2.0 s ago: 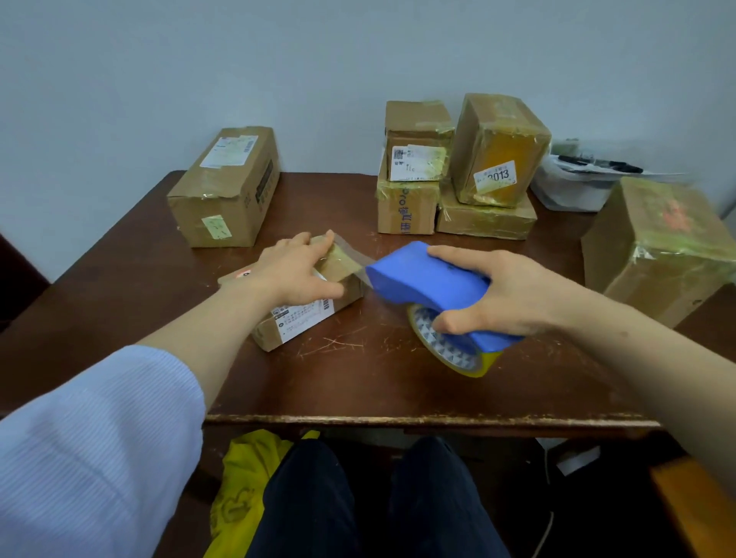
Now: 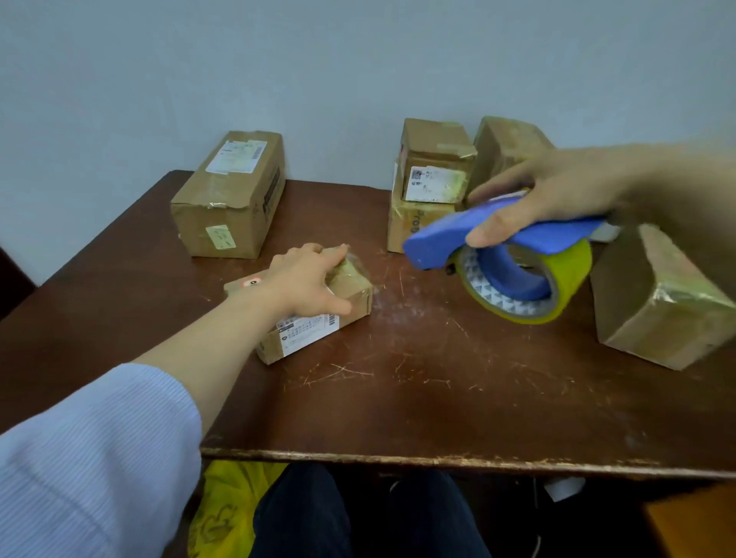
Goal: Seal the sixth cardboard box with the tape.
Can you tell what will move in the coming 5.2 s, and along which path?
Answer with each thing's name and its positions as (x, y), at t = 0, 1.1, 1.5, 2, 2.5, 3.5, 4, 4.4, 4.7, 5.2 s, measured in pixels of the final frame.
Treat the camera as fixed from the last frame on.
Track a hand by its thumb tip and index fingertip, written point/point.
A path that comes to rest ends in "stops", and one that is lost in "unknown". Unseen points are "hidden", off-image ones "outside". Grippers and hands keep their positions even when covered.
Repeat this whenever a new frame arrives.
small cardboard box with red sticker: (301, 306) (322, 340) (323, 340) (323, 339) (339, 342) (332, 284) (332, 288) (332, 289) (332, 286) (329, 292)
blue tape dispenser with tape roll: (506, 251) (501, 306) stops
left hand: (349, 306)/(348, 240) (303, 278)/(277, 267) (292, 285)/(268, 263) (293, 279)/(259, 252) (296, 297)/(277, 292) (315, 268)/(286, 236) (283, 232)/(297, 227) (286, 244)/(309, 239) (273, 228)/(301, 229) (325, 242)/(297, 207)
right hand: (450, 256)/(455, 223) (359, 287)/(368, 279) (347, 280)/(357, 265) (343, 273)/(352, 274) (337, 283)/(362, 306) (342, 261)/(352, 229) (365, 238)/(356, 241) (371, 239)/(352, 243) (376, 231)/(345, 234) (327, 236)/(368, 201)

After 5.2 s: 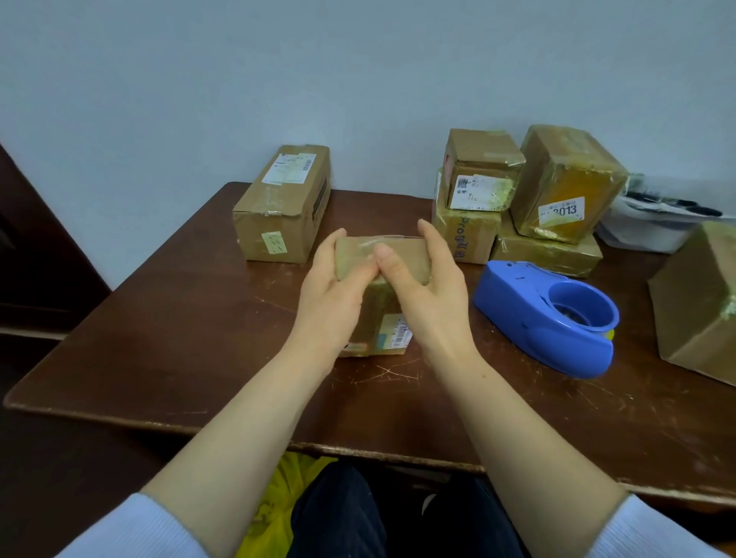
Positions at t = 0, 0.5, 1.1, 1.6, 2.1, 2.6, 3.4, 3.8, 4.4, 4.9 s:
small cardboard box with red sticker: (379, 295) (384, 293) (380, 292) (379, 290) (384, 288) (385, 291) (383, 291) (375, 343) (396, 358) (417, 383)
blue tape dispenser with tape roll: (546, 316) (546, 316) (546, 316) (546, 316) (546, 316) (546, 316) (546, 316) (546, 316) (543, 305) (551, 300)
left hand: (378, 247)/(351, 214) (336, 238)/(357, 235) (324, 240)/(364, 239) (377, 260)/(384, 250) (356, 256)/(381, 238) (359, 263)/(370, 221) (363, 302)/(294, 208) (396, 363)/(350, 268) (430, 306)/(398, 258) (447, 247)/(495, 251)
right hand: (381, 241)/(418, 209) (421, 237)/(396, 235) (422, 237)/(394, 237) (395, 252)/(392, 214) (408, 275)/(406, 257) (409, 268)/(401, 245) (408, 281)/(406, 259) (459, 258)/(456, 261) (522, 315)/(577, 324) (595, 372)/(553, 317)

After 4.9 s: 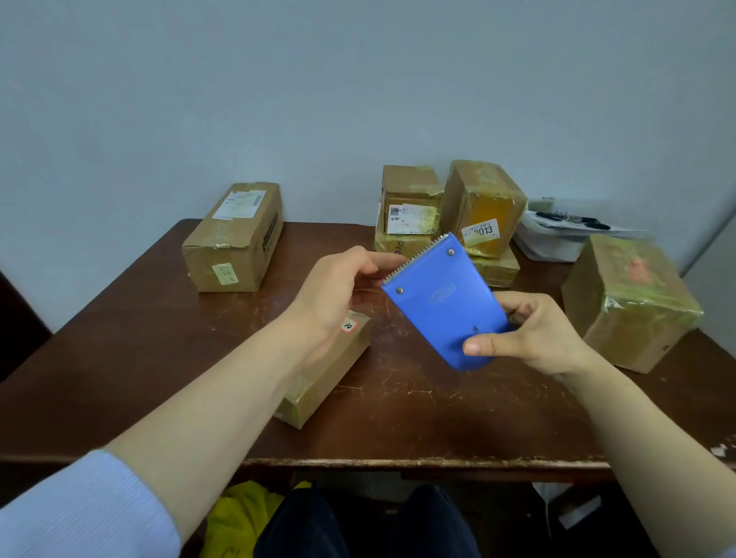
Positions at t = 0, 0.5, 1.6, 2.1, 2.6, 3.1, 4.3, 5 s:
small cardboard box with red sticker: (324, 368) (324, 368) (324, 368) (324, 368) (324, 368) (324, 368) (324, 368) (315, 337)
blue tape dispenser with tape roll: (449, 303) (442, 302) (415, 307) (386, 291) (449, 324) (446, 327) (438, 336) (435, 339)
left hand: (367, 266)/(407, 267) (379, 224)/(407, 241) (337, 243)/(349, 246) (318, 244)/(329, 249) (274, 258)/(281, 268) (282, 265)/(287, 275) (318, 312)/(302, 293) (343, 345)/(313, 277)
right hand: (477, 356)/(455, 318) (477, 364)/(451, 318) (413, 319)/(420, 256) (374, 325)/(372, 225) (432, 342)/(418, 265) (425, 345)/(414, 272) (420, 348)/(408, 282) (410, 345)/(408, 282)

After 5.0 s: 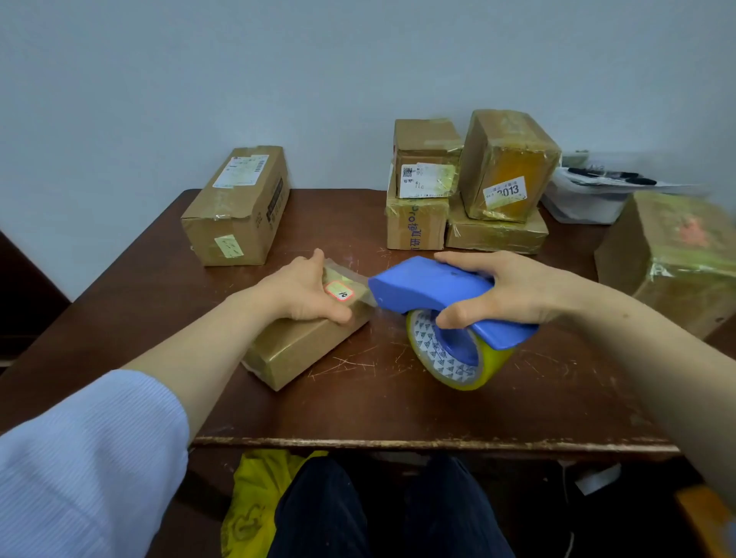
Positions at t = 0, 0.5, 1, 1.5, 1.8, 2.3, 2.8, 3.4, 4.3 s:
small cardboard box with red sticker: (307, 327) (305, 332) (279, 315) (250, 287) (293, 289) (323, 301) (318, 271) (317, 287) (309, 287)
blue tape dispenser with tape roll: (453, 315) (455, 331) (389, 287) (380, 260) (440, 258) (477, 289) stops
left hand: (353, 320)/(320, 248) (350, 330)/(323, 253) (339, 301)/(284, 232) (296, 261)/(230, 201) (340, 269)/(272, 198) (383, 281)/(285, 206) (306, 220)/(302, 202) (302, 243)/(259, 222) (283, 239)/(281, 217)
right hand: (425, 323)/(423, 251) (413, 345)/(415, 303) (331, 304)/(347, 265) (346, 274)/(365, 245) (417, 294)/(436, 206) (387, 264)/(383, 293) (351, 234)/(367, 201) (338, 244)/(366, 227) (337, 236)/(352, 209)

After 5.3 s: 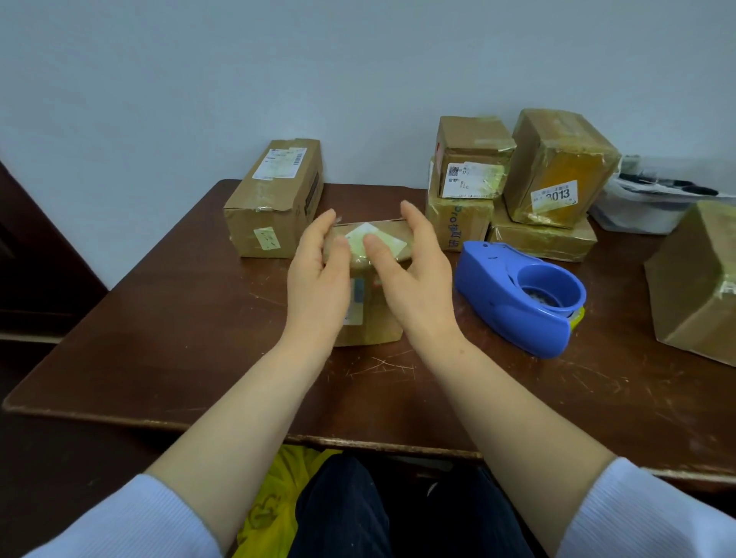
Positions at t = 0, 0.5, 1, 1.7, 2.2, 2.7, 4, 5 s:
small cardboard box with red sticker: (370, 283) (367, 281) (369, 283) (369, 283) (380, 291) (382, 291) (389, 276) (371, 223)
left hand: (341, 236)/(337, 203) (354, 238)/(355, 227) (353, 241)/(345, 208) (356, 248)/(337, 202) (365, 230)/(373, 227) (375, 235)/(377, 227) (368, 285)/(341, 239) (358, 217)/(358, 218)
right hand: (371, 238)/(403, 200) (384, 232)/(384, 209) (366, 242)/(377, 212) (384, 250)/(374, 212) (390, 234)/(394, 228) (409, 228)/(395, 231) (428, 225)/(429, 202) (395, 236)/(400, 212)

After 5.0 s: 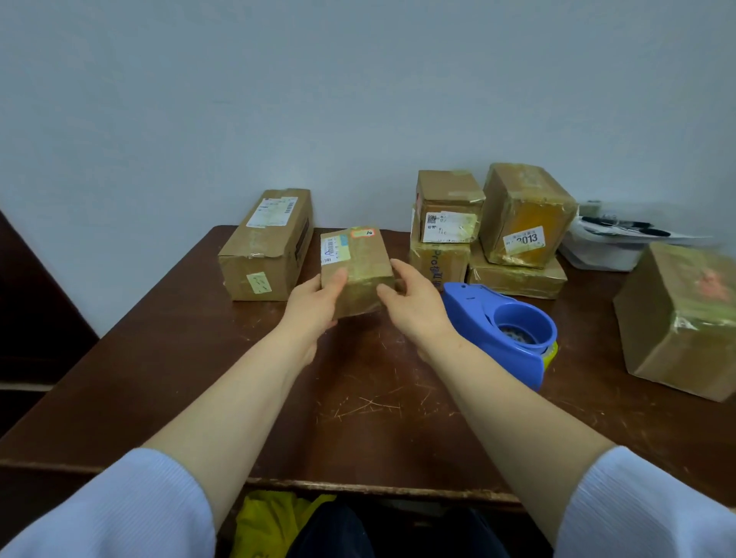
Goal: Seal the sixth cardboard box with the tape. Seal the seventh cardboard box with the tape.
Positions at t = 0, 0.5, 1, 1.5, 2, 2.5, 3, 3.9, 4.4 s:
small cardboard box with red sticker: (357, 269) (361, 270) (372, 257) stops
blue tape dispenser with tape roll: (503, 331) (503, 331) (503, 331) (503, 331) (503, 331) (503, 331) (497, 329) (538, 301) (437, 265)
long cardboard box with white label: (268, 244) (268, 244) (267, 237) (272, 274) (308, 336) (319, 340) (339, 352) (353, 358) (353, 358)
left hand: (344, 264)/(345, 264) (323, 273)/(316, 261) (243, 244)/(224, 224) (267, 286)/(273, 278) (294, 315)/(298, 300) (318, 316)/(316, 289) (337, 318)/(331, 285) (471, 219)/(467, 268) (342, 249)/(345, 240)
right hand: (378, 281)/(383, 258) (362, 308)/(344, 267) (287, 248)/(289, 234) (295, 278)/(307, 267) (349, 320)/(346, 289) (391, 315)/(378, 289) (465, 350)/(505, 338) (577, 269)/(549, 287) (437, 318)/(434, 262)

